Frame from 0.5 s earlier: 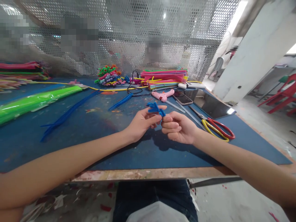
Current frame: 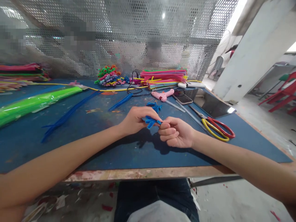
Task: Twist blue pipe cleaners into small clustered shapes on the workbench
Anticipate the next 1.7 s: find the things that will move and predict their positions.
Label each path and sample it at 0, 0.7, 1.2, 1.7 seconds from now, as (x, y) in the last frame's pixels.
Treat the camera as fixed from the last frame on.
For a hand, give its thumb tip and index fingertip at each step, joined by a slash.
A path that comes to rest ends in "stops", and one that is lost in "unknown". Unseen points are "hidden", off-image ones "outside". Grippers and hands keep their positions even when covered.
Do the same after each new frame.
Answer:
twisted blue pipe cleaner cluster: (152, 121) (156, 114) (156, 111) (157, 113)
left hand: (159, 125)/(161, 123) (164, 120)/(159, 129) (162, 118)/(160, 116) (160, 114)/(158, 116)
right hand: (162, 125)/(170, 126) (163, 126)/(168, 132) (162, 122)/(165, 131) (159, 122)/(161, 128)

